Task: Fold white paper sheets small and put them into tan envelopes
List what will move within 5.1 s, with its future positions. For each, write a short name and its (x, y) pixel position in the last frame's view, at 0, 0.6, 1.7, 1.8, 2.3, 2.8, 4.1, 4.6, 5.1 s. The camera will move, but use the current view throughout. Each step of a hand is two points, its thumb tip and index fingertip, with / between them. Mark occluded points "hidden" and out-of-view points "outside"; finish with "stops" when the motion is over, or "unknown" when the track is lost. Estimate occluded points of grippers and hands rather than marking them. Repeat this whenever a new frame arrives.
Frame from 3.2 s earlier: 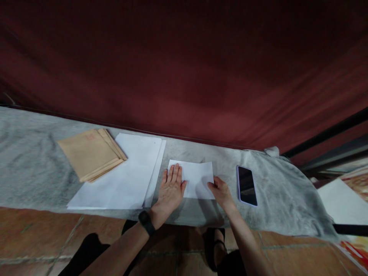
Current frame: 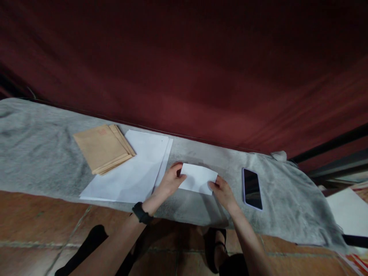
left hand: (187, 176)/(188, 172) (187, 185)/(194, 182) (187, 186)/(196, 181) (185, 183)/(193, 177) (183, 179)/(183, 163) (183, 180)/(183, 164) (190, 190)/(195, 175) (189, 187)/(188, 172) (187, 186)/(185, 171)
right hand: (209, 184)/(206, 179) (209, 183)/(206, 179) (209, 184)/(206, 179) (210, 184)/(207, 179) (211, 183)/(208, 179) (211, 184)/(212, 174) (193, 189)/(197, 175) (198, 189)/(204, 176) (204, 191)/(213, 177)

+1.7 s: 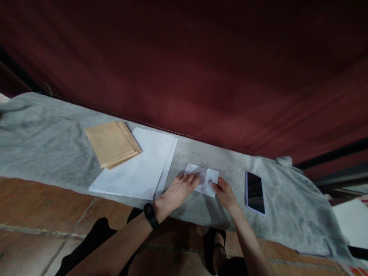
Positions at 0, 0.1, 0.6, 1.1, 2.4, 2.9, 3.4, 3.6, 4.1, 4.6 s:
left hand: (190, 185)/(199, 181) (189, 182)/(196, 176) (186, 178)/(187, 162) (186, 179)/(188, 163) (193, 189)/(199, 175) (193, 186)/(192, 171) (190, 185)/(189, 170) (194, 190)/(196, 174) (192, 201)/(199, 184) (189, 198)/(187, 181)
right hand: (213, 184)/(209, 179) (213, 184)/(210, 180) (214, 184)/(211, 179) (214, 185)/(215, 174) (196, 188)/(200, 175) (201, 189)/(208, 176) (207, 191)/(217, 178) (206, 192)/(215, 178) (196, 204)/(205, 186) (202, 201)/(213, 187)

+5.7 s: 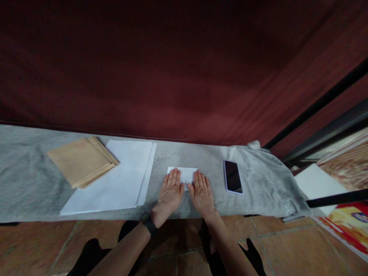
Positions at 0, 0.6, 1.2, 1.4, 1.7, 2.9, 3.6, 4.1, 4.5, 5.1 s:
left hand: (181, 185)/(179, 172) (184, 186)/(189, 173) (179, 179)/(176, 168) (177, 179)/(172, 168) (177, 183)/(173, 170) (188, 191)/(189, 180) (175, 177)/(173, 174) (170, 184)/(170, 177) (182, 188)/(183, 177) (184, 201)/(176, 182)
right hand: (191, 186)/(195, 174) (184, 180)/(184, 170) (190, 180)/(193, 169) (192, 181)/(197, 170) (195, 183)/(198, 171) (198, 179)/(193, 176) (198, 178)/(198, 171) (200, 180)/(199, 170) (181, 197)/(180, 183) (188, 197)/(193, 182)

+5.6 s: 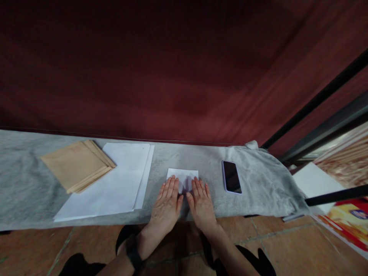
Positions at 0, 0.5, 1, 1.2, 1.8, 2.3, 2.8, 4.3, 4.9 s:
left hand: (179, 198)/(177, 180) (178, 190)/(181, 176) (181, 185)/(177, 171) (181, 185)/(174, 171) (179, 186)/(177, 171) (179, 195)/(182, 178) (179, 196)/(174, 180) (181, 213)/(181, 193) (188, 216)/(177, 193)
right hand: (189, 196)/(192, 182) (182, 187)/(184, 176) (187, 184)/(192, 173) (189, 185)/(194, 173) (191, 185)/(197, 172) (185, 194)/(188, 180) (186, 195)/(194, 179) (181, 207)/(184, 188) (188, 208)/(194, 189)

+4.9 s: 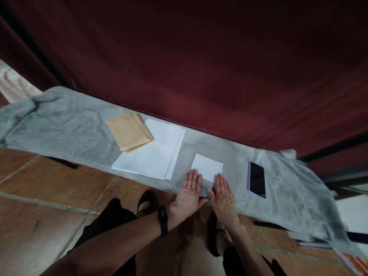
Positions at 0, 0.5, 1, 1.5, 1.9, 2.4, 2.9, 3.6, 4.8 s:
left hand: (207, 198)/(201, 176) (201, 190)/(194, 171) (204, 176)/(211, 163) (202, 170)/(205, 159) (201, 167)/(199, 156) (198, 169)/(193, 157) (202, 185)/(207, 172) (204, 188)/(197, 169) (201, 186)/(200, 172)
right hand: (209, 192)/(218, 177) (212, 189)/(220, 176) (208, 172)/(210, 163) (208, 169)/(211, 162) (210, 170)/(217, 162) (215, 174)/(225, 166) (207, 180)/(208, 169) (211, 184)/(219, 172) (210, 189)/(216, 176)

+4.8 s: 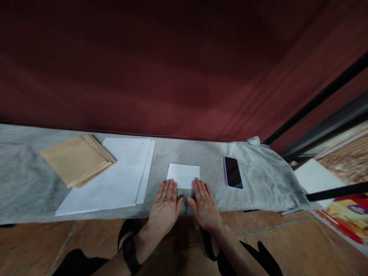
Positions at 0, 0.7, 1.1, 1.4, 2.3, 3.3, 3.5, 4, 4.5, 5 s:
folded white paper sheet: (183, 176) (183, 173) (184, 177) (184, 176) (181, 177) (188, 167) (184, 173) stops
left hand: (180, 199)/(176, 184) (184, 183)/(187, 171) (181, 182)/(176, 169) (183, 191)/(182, 177) (197, 194)/(192, 178) (175, 172)/(175, 174) (170, 178)/(170, 176) (168, 183)/(169, 178) (180, 187)/(180, 180) (178, 195)/(182, 178)
right hand: (190, 199)/(193, 183) (186, 180)/(189, 170) (190, 179)/(196, 169) (196, 177)/(197, 169) (203, 173)/(201, 172) (200, 172)/(198, 174) (198, 178)/(197, 181) (199, 182)/(199, 175) (199, 180)/(199, 173) (181, 194)/(185, 179)

